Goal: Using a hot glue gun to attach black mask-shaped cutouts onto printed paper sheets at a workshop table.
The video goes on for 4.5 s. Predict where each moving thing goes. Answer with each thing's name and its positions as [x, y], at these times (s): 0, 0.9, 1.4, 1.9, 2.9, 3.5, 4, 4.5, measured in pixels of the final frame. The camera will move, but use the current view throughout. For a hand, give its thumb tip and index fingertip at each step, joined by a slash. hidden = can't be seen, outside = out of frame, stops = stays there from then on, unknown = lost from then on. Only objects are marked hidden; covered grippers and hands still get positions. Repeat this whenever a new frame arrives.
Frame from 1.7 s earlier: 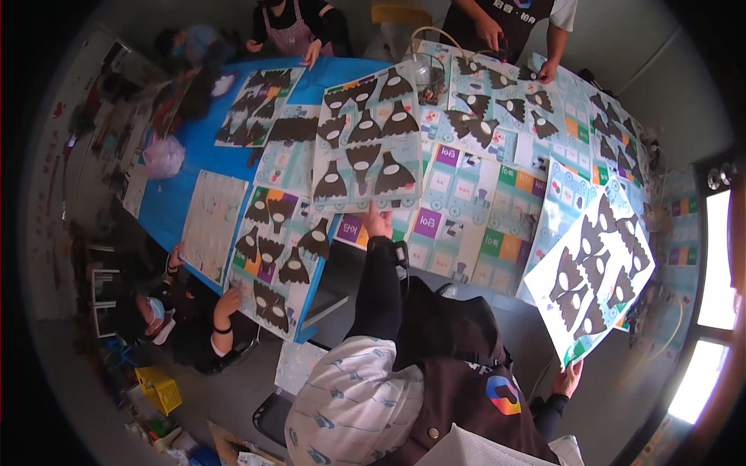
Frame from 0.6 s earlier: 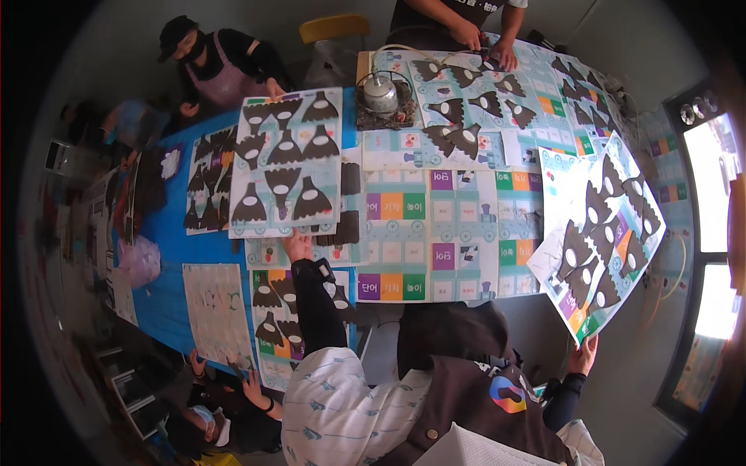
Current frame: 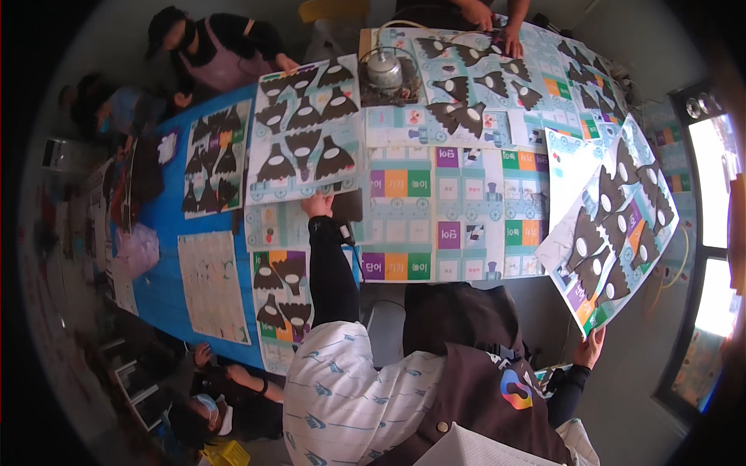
pale printed sheet with black cutouts: [305, 130] [376, 158] stops
colorful printed sheet with black cutouts: [613, 226] [602, 270] [614, 264] [614, 242] [627, 243] [622, 240] stops
left hand: [322, 188]/[316, 182] [509, 276]/[510, 274] [569, 285]/[568, 274] [574, 272]/[573, 262] [624, 269]/[631, 256] [620, 275]/[626, 264] [616, 283]/[627, 264] [616, 283]/[627, 264]
right hand: [593, 332]/[600, 320] [587, 347]/[590, 338] [614, 324]/[614, 315] [625, 295]/[624, 288] [644, 296]/[648, 284] [642, 297]/[640, 295] stops

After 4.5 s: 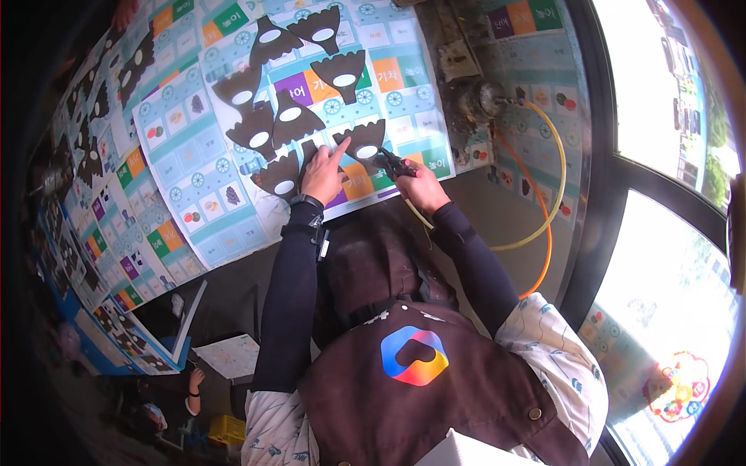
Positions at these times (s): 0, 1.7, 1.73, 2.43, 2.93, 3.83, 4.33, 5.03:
black glue gun with hose: [394, 165] [351, 190] [345, 186] [330, 181] [338, 173] [290, 198] [291, 202] [302, 197]
black mask-shaped cutout: [279, 178] [279, 178] [279, 178] [279, 178] [279, 178] [297, 169] [292, 173] [277, 181]
left hand: [342, 176]/[348, 138] [302, 186]/[305, 152] [301, 185]/[306, 149] [304, 184]/[309, 147] [304, 185]/[308, 147] [271, 183]/[265, 167] stops
right hand: [399, 178]/[395, 176] [365, 200]/[363, 191] [359, 196]/[358, 187] [347, 191]/[348, 191] [352, 181]/[355, 177] [314, 204]/[319, 197] [315, 207]/[317, 202] [326, 201]/[328, 198]

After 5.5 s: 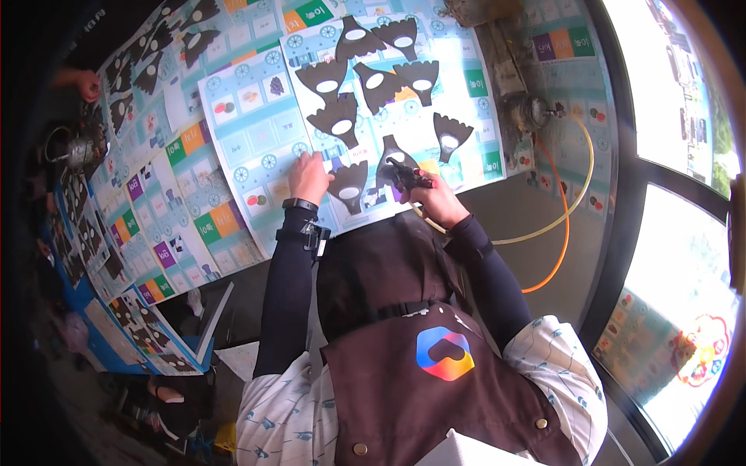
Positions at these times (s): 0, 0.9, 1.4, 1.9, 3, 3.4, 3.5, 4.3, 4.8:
black glue gun with hose: [407, 176] [372, 141] [370, 139] [359, 138] [374, 144] [413, 149] [434, 147] [467, 139] [447, 129]
black mask-shaped cutout: [337, 121] [341, 137] [341, 134] [338, 131] [340, 133] [337, 135] [334, 137] [341, 119] hidden
left hand: [324, 170]/[319, 161] [320, 135]/[314, 129] [322, 133]/[313, 128] [321, 138]/[317, 124] [320, 137]/[317, 124] [317, 141]/[308, 128] [308, 149]/[296, 139] [349, 130]/[330, 113] [359, 105]/[350, 97]
right hand: [407, 195]/[403, 189] [376, 153]/[375, 155] [374, 153]/[372, 156] [367, 149]/[368, 154] [381, 153]/[383, 154] [422, 168]/[415, 165] [445, 166]/[434, 159] [476, 156]/[466, 150] [464, 146]/[456, 143]

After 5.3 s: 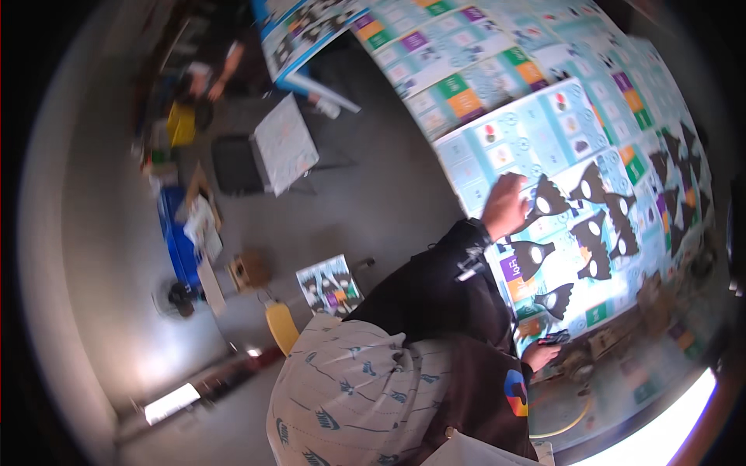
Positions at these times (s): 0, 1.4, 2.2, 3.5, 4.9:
left hand: [522, 201]/[522, 182] [358, 281]/[360, 278] [377, 285]/[379, 286] [358, 273]/[362, 275] [271, 226]/[274, 228]
right hand: [544, 337]/[560, 341] [432, 223]/[441, 223] [439, 212]/[444, 212] [390, 180]/[393, 179] [317, 153]/[323, 155]

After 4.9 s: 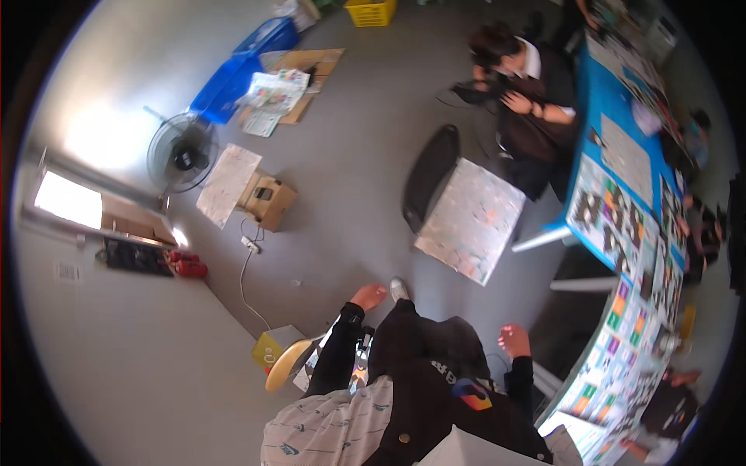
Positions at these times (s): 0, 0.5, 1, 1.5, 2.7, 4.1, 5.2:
teal plastic stool: hidden outside outside outside outside outside [448, 5]
left hand: [385, 293]/[382, 294] [324, 251]/[327, 252] [283, 163]/[288, 166] [304, 117]/[308, 121] [384, 6]/[385, 10] outside [474, 12]/[467, 15]
right hand: [503, 329]/[501, 332] [403, 245]/[401, 249] [366, 169]/[365, 175] [389, 108]/[389, 114] [435, 37]/[436, 37] outside [421, 9]/[424, 12]

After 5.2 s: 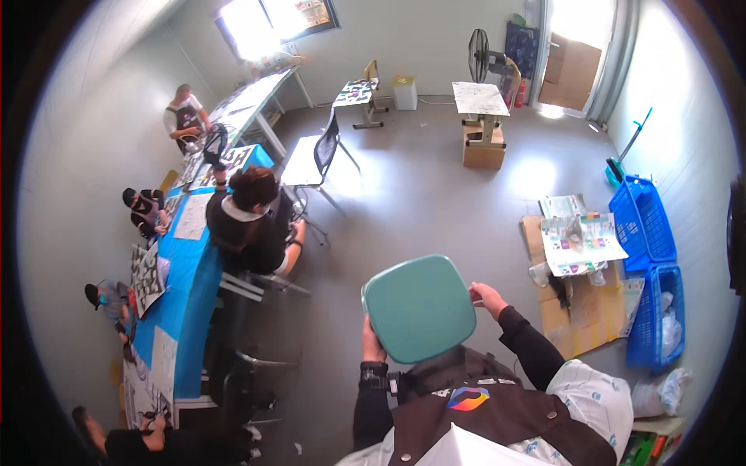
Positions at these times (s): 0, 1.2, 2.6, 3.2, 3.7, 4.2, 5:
teal plastic stool: [420, 308] [379, 68] [279, 153] [294, 171] stops
left hand: [364, 317]/[379, 310] [367, 95]/[373, 97] [286, 158]/[285, 159] [303, 170]/[304, 175] [305, 161]/[313, 164] [354, 88]/[354, 87] [373, 86]/[376, 89]
right hand: [474, 284]/[467, 292] [416, 74]/[411, 75] [286, 88]/[286, 89] [279, 99]/[280, 100] [281, 102]/[283, 102] [286, 103]/[288, 103] [303, 91]/[304, 91]

